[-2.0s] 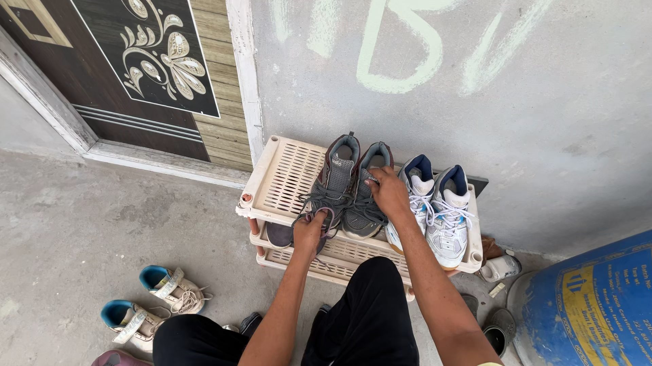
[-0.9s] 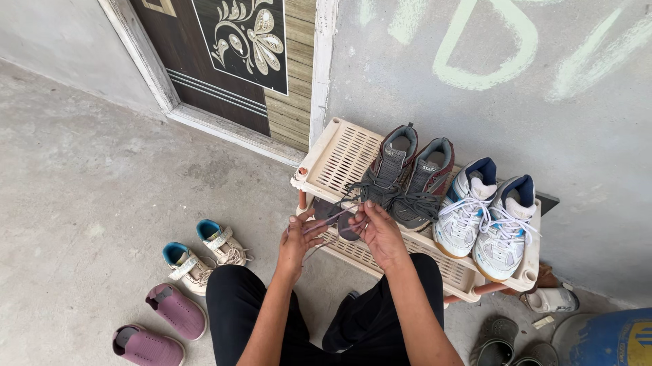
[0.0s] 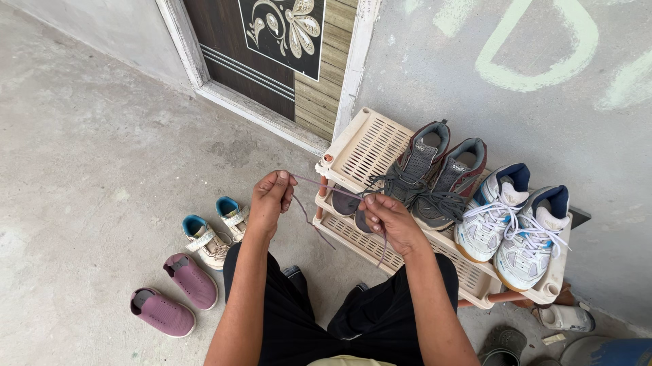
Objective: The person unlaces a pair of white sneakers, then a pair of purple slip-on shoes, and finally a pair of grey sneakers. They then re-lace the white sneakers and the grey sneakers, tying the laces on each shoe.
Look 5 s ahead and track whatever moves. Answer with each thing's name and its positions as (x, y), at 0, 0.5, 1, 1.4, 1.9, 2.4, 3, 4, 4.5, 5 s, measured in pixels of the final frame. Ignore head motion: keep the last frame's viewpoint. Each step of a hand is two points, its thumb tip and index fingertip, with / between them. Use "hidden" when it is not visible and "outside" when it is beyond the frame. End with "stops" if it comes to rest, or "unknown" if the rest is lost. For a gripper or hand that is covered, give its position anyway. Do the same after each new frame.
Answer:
purple shoelace: (324, 186) (336, 195) (272, 224) (255, 223) (265, 234) (261, 223) (267, 235) (200, 254) (156, 326) (168, 323)
left hand: (285, 172)/(295, 184) (247, 179)/(253, 195) (228, 202)/(238, 201) (269, 216)/(271, 206) (250, 221)/(246, 215) (257, 222)/(248, 211) (258, 220)/(262, 215) (121, 290)/(126, 288) (142, 345)/(143, 345) (165, 335)/(171, 331)
right hand: (369, 197)/(361, 209) (470, 174)/(458, 193) (340, 190)/(338, 185) (247, 242)/(242, 223) (267, 219)/(264, 215) (262, 222)/(262, 200) (265, 224)/(263, 221) (259, 227)/(259, 225) (161, 306)/(164, 302) (185, 246)/(184, 243)

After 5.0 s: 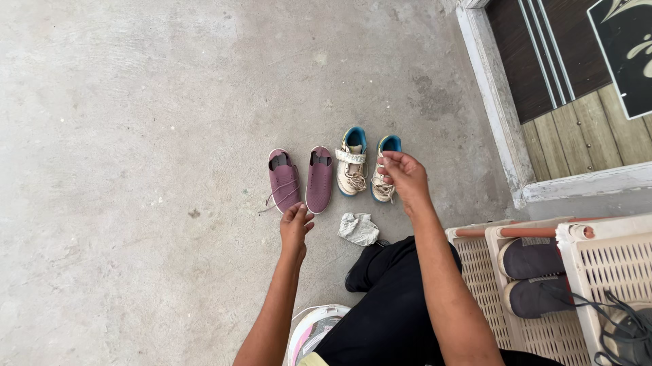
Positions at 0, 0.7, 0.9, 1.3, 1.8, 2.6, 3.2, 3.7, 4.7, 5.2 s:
purple shoelace: hidden (453, 337) (453, 337) (448, 335) (468, 318) (598, 295) outside outside (351, 179) (321, 191)
left hand: (304, 205)/(304, 203) (590, 303)/(579, 306) (579, 318)/(563, 313) (584, 323)/(567, 314) (577, 304)/(562, 297) outside outside outside (280, 185)/(279, 182) (277, 197)/(277, 194)
right hand: (386, 160)/(383, 155) (497, 336)/(495, 335) (476, 336)/(475, 334) (444, 324)/(458, 324) (463, 303)/(461, 303) outside (588, 292)/(573, 280) outside (429, 184)/(426, 179) (352, 180)/(352, 176)

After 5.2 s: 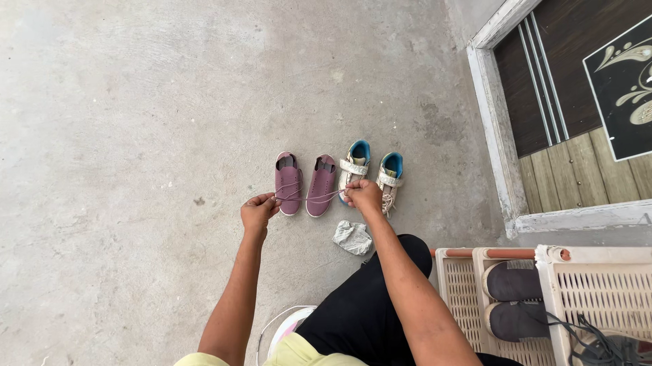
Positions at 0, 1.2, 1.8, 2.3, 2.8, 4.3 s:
purple shoelace: (316, 197) (348, 193) (348, 193) (348, 193) hidden hidden
left hand: (274, 197)/(274, 194) (381, 198)/(381, 192) (523, 327)/(527, 330) outside outside outside
right hand: (346, 191)/(347, 187) (381, 196)/(373, 195) outside outside outside outside

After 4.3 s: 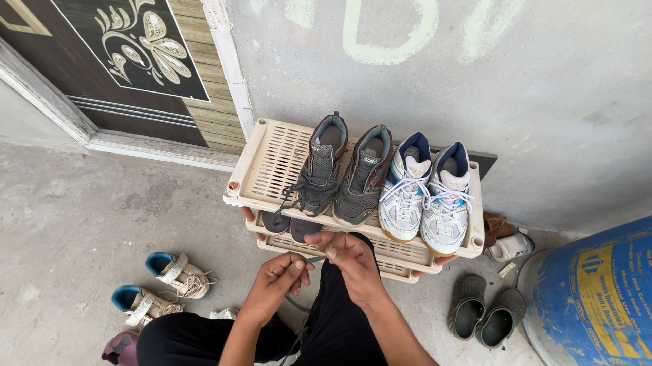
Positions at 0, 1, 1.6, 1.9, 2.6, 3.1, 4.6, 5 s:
dark grey shoelace: (312, 262) (370, 247) (353, 239) (354, 237) (354, 237) (352, 232) (355, 227) (351, 236)
left hand: (302, 261)/(312, 269) (355, 191)/(356, 179) (355, 195)/(355, 183) (354, 196)/(356, 184) (348, 192)/(356, 186) (333, 146)/(339, 138) (358, 131)/(361, 140) (374, 142)/(371, 154)
right hand: (329, 251)/(333, 258) (391, 213)/(391, 207) (363, 196)/(375, 187) (361, 197)/(373, 186) (359, 196)/(368, 188) (350, 201)/(365, 187) (347, 233)/(351, 223) (340, 246)/(339, 236)

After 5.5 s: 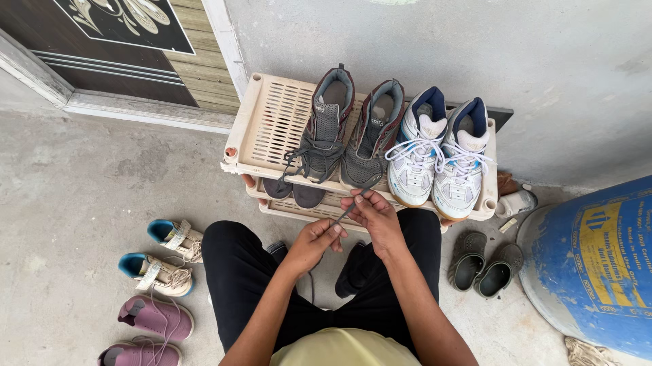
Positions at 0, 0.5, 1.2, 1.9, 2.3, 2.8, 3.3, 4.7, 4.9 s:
dark grey shoelace: (344, 213) (360, 233) (373, 208) (371, 205) (355, 217) (365, 216) (364, 207) (369, 209) (356, 220)
left hand: (341, 227)/(348, 235) (346, 264)/(365, 281) (370, 199)/(378, 207) (369, 215)/(375, 218) (357, 211)/(364, 214) (357, 228)/(365, 233) (358, 226)/(366, 228) (358, 221)/(366, 225) (357, 210)/(364, 212)
right hand: (359, 197)/(352, 194) (377, 199)/(367, 195) (372, 219)/(374, 215) (375, 183)/(369, 187) (370, 195)/(354, 204) (396, 173)/(386, 179) (362, 212)/(353, 215) (386, 175)/(386, 185) (375, 188)/(363, 203)

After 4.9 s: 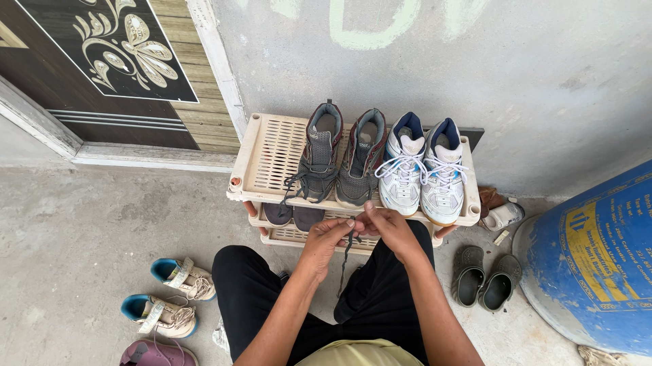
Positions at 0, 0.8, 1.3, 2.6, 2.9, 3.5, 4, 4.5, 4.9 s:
dark grey shoelace: (352, 234) (358, 224) (350, 238) (373, 228) (337, 256) (362, 226) (347, 242) (335, 247) (344, 241)
left hand: (352, 223)/(360, 225) (349, 229)/(356, 234) (346, 235)/(352, 240) (336, 244)/(342, 250) (343, 244)/(349, 248) (340, 238)/(345, 245) (341, 239)/(346, 243) (332, 235)/(336, 241) (334, 231)/(339, 237)
right hand: (367, 203)/(358, 219) (372, 199)/(378, 207) (364, 217)/(355, 218) (432, 183)/(437, 186) (347, 238)/(345, 240) (400, 201)/(396, 208) (370, 214)/(363, 207) (348, 244)/(348, 240) (346, 237)/(346, 229)

